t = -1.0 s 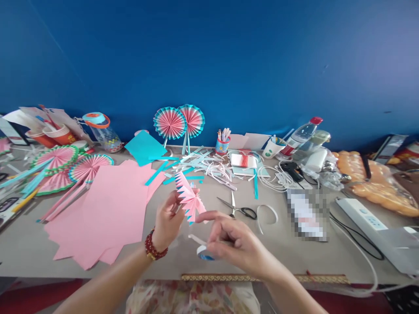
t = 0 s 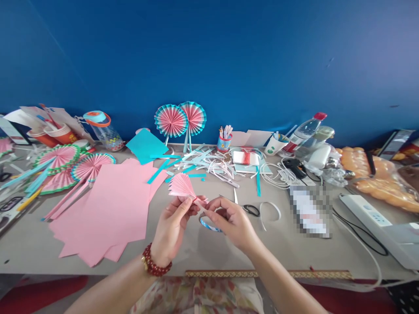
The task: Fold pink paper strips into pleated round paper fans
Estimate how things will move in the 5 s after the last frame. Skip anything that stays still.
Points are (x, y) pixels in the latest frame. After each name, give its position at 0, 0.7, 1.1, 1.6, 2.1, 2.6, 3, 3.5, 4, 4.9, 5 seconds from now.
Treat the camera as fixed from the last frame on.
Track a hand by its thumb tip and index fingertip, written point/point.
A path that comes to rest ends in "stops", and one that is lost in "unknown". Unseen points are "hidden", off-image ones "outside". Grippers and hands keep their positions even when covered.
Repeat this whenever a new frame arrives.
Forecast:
pink pleated paper fan piece with teal edge: (187, 192) (189, 193) (189, 188) (190, 189) (191, 189) (192, 190) (188, 193) (183, 192) (189, 194) (197, 195) (198, 195)
left hand: (191, 198)/(194, 202) (197, 200)/(200, 200) (193, 194)/(197, 194) (195, 195)/(197, 196) (195, 196)/(197, 196) (196, 200)/(198, 198) (197, 197)/(201, 197) (191, 193)/(194, 192) (187, 198)/(192, 191) (199, 204)/(199, 191) (201, 206)/(199, 189)
right hand: (208, 211)/(211, 216) (207, 207)/(211, 213) (207, 207)/(207, 212) (206, 209)/(205, 212) (205, 207)/(206, 213) (203, 204)/(208, 213) (205, 205)/(206, 209) (206, 208)/(208, 208) (206, 209)/(209, 215) (211, 221)/(201, 216) (212, 220)/(202, 215)

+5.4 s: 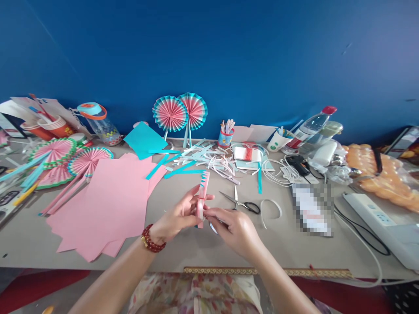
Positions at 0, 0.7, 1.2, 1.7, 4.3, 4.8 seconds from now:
pink pleated paper fan piece with teal edge: (202, 197) (204, 194) (203, 194) (203, 195) (171, 211) (161, 222)
roll of double-sided tape: (216, 226) (218, 222) (221, 222) (223, 221) (222, 230) (206, 219)
left hand: (205, 218)/(208, 190) (204, 215)/(203, 185) (202, 215)/(204, 188) (197, 214)/(198, 213) unknown
right hand: (213, 218)/(203, 216) (215, 214)/(203, 210) (218, 210)/(204, 205) (218, 207)/(204, 202) (200, 208)/(199, 207) (200, 210)/(199, 208)

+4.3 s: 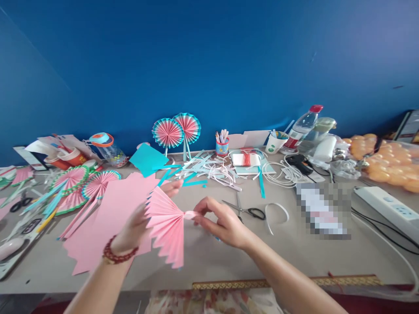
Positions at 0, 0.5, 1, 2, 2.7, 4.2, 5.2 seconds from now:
pink pleated paper fan piece with teal edge: (172, 222) (163, 234) (162, 232) (163, 235) (166, 234) (199, 224) (203, 216)
roll of double-sided tape: (221, 237) (207, 229) (211, 226) hidden hidden (221, 198) (226, 199)
right hand: (199, 218)/(197, 217) (200, 220)/(199, 218) (208, 218)/(207, 214) (216, 204)/(213, 207) (217, 204)/(212, 208) (215, 204)/(214, 182) (217, 200)/(217, 181)

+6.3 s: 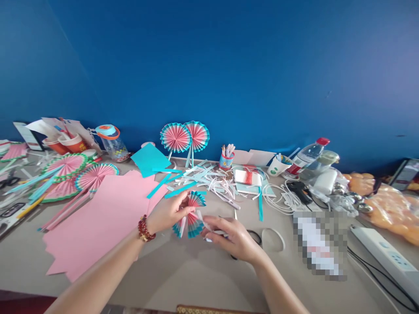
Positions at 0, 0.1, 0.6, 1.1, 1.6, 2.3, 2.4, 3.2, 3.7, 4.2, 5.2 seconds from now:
pink pleated paper fan piece with teal edge: (191, 215) (190, 218) (192, 238) (193, 255) (200, 238) (199, 241) (199, 241) (206, 239) (201, 249) stops
roll of double-sided tape: (213, 235) (211, 239) (229, 230) (226, 237) (231, 237) (231, 237) (231, 236) (245, 287) (244, 270) (245, 271) (247, 275)
left hand: (192, 208)/(194, 191) (191, 209)/(196, 192) (195, 231)/(207, 207) (198, 254)/(217, 226) (199, 241)/(203, 242) (199, 244)/(204, 246) (199, 243)/(203, 244) (197, 246)/(202, 245) (198, 253)/(205, 250) (199, 256)/(208, 251) (193, 255)/(200, 260)
right hand: (210, 235)/(202, 221) (205, 242)/(197, 229) (217, 237)/(220, 199) (214, 235)/(213, 209) (224, 224)/(228, 201) (223, 221)/(226, 199) (221, 221)/(225, 199) (221, 274)/(212, 275) (218, 256)/(211, 260) stops

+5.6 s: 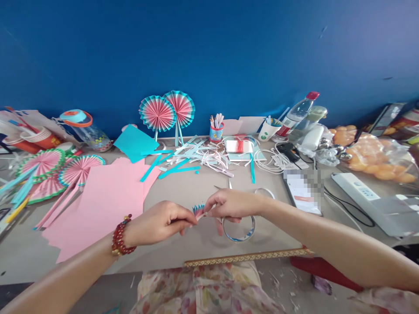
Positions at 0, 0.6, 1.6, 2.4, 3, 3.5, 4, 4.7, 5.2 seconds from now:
pink pleated paper fan piece with teal edge: (198, 214) (199, 215) (199, 214) (194, 220) (180, 236) (180, 236) (183, 236) (185, 208) (188, 198)
roll of double-sided tape: (239, 227) (239, 225) (240, 222) (237, 222) (230, 220) (224, 214) (223, 212) (222, 209) hidden
left hand: (191, 223)/(200, 227) (188, 222)/(196, 226) (185, 218)/(195, 222) (186, 222)/(200, 210) (210, 215)/(205, 226) (212, 211)/(206, 221) (209, 209)/(205, 219) (191, 191)/(192, 190) (189, 192)/(188, 190)
right hand: (210, 216)/(205, 223) (209, 216)/(211, 209) (212, 215)/(208, 211) (214, 218)/(210, 217) (219, 214)/(211, 213) (219, 210)/(211, 207) (215, 210)/(210, 204) (219, 202)/(208, 187) (209, 222)/(193, 204)

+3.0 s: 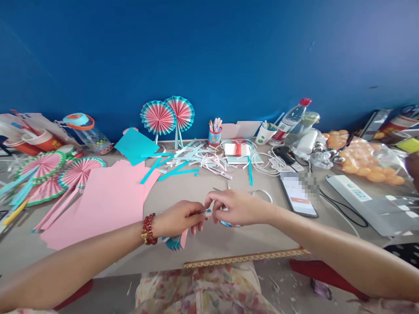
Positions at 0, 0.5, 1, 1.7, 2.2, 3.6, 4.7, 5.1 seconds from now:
pink pleated paper fan piece with teal edge: (181, 235) (180, 235) (184, 235) (185, 208) (189, 198) stops
roll of double-sided tape: (229, 220) (223, 214) (222, 212) (221, 209) hidden (220, 220) stops
left hand: (210, 215)/(205, 226) (211, 211)/(206, 221) (208, 209)/(205, 219) (191, 192)/(192, 191) (189, 193)/(189, 191) (183, 213)/(190, 213) (195, 213)/(197, 217) (194, 210)/(198, 213)
right hand: (219, 214)/(210, 213) (218, 210)/(210, 208) (215, 210)/(210, 205) (218, 202)/(208, 188) (208, 221)/(194, 204) (217, 219)/(199, 202) (216, 215)/(208, 194) (211, 213)/(213, 217)

